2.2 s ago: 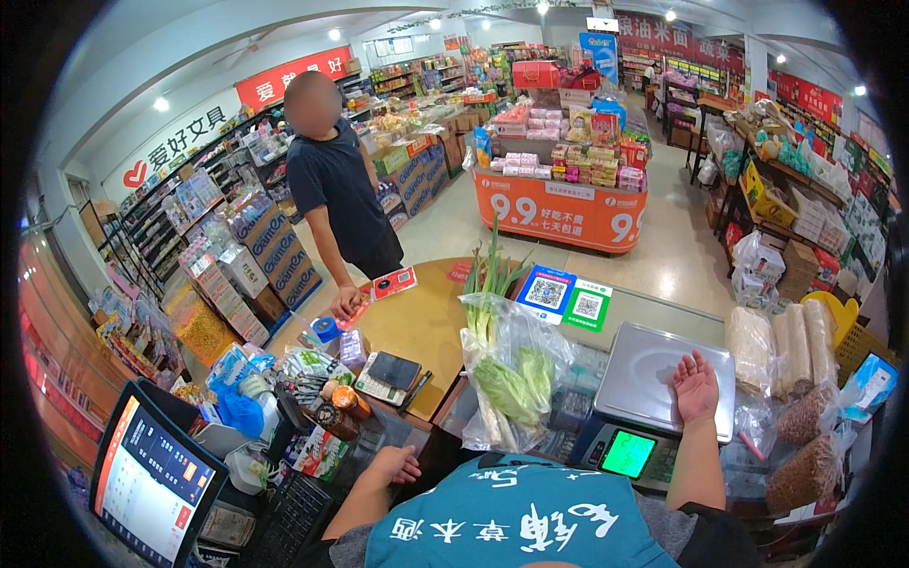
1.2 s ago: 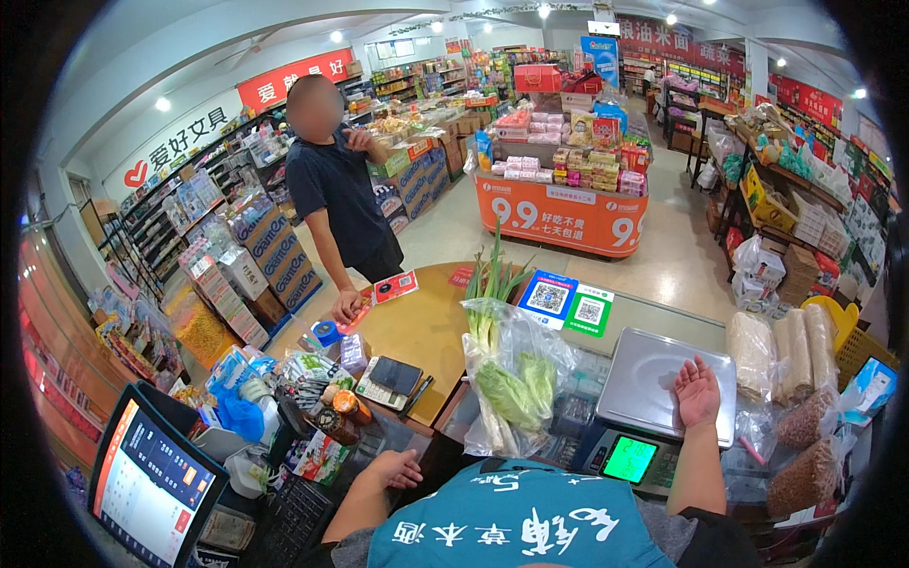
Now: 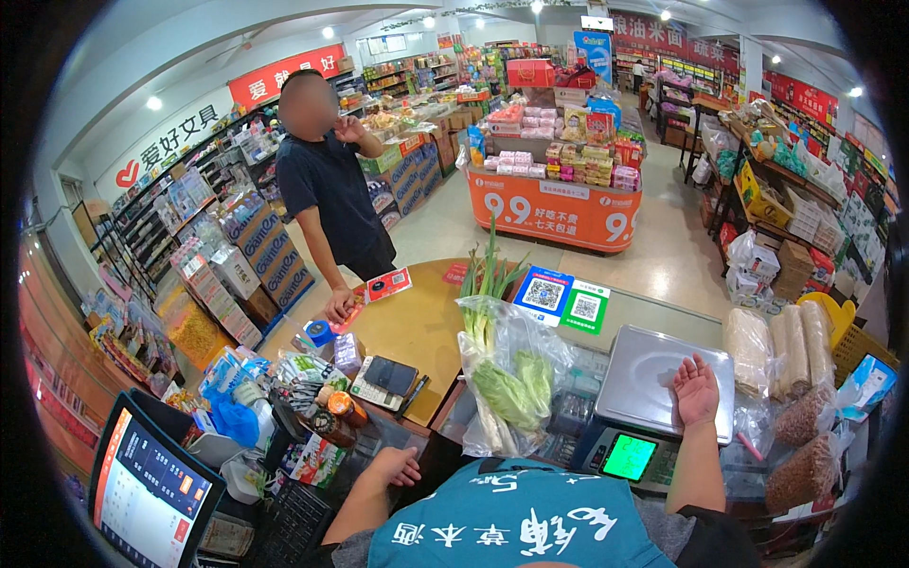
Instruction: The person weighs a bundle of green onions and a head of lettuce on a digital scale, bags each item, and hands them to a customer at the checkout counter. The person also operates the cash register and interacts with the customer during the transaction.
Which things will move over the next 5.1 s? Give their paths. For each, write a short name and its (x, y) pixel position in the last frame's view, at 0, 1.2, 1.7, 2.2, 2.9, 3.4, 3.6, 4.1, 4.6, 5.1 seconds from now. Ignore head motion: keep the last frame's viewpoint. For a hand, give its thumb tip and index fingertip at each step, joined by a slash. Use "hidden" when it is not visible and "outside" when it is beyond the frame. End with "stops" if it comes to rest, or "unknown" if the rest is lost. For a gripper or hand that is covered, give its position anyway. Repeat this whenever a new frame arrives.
right hand: (709, 364)/(696, 355) (644, 381)/(651, 373) (648, 378)/(657, 373) (648, 379)/(658, 368) (652, 378)/(664, 369) stops

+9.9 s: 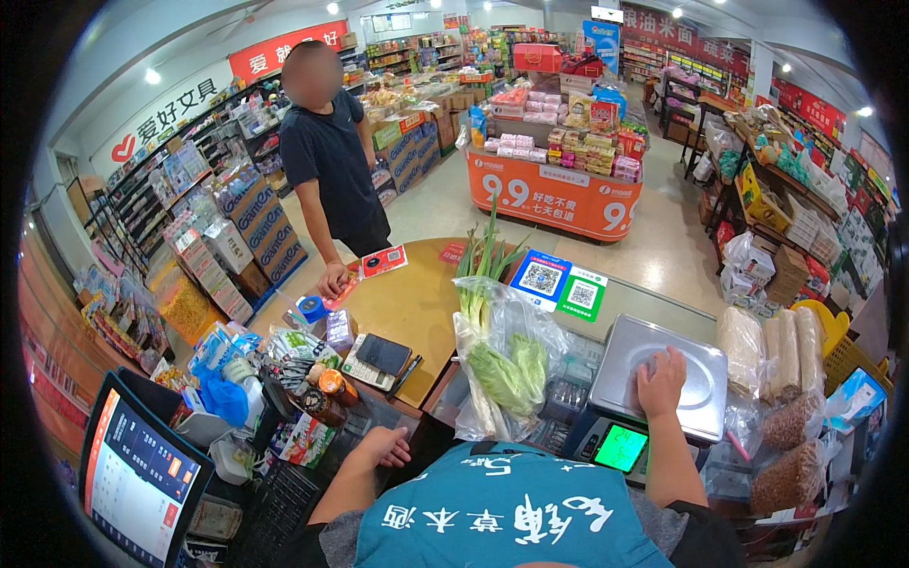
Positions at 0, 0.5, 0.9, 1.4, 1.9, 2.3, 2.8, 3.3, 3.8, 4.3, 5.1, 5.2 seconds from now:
right hand: (644, 371)/(655, 359) (646, 369)/(654, 367) (647, 368)/(653, 369) (647, 369)/(653, 370) (645, 371)/(653, 370) (645, 370)/(653, 367) (656, 374)/(663, 337) (657, 377)/(655, 340) (657, 377)/(659, 339) (647, 378)/(647, 382) stops

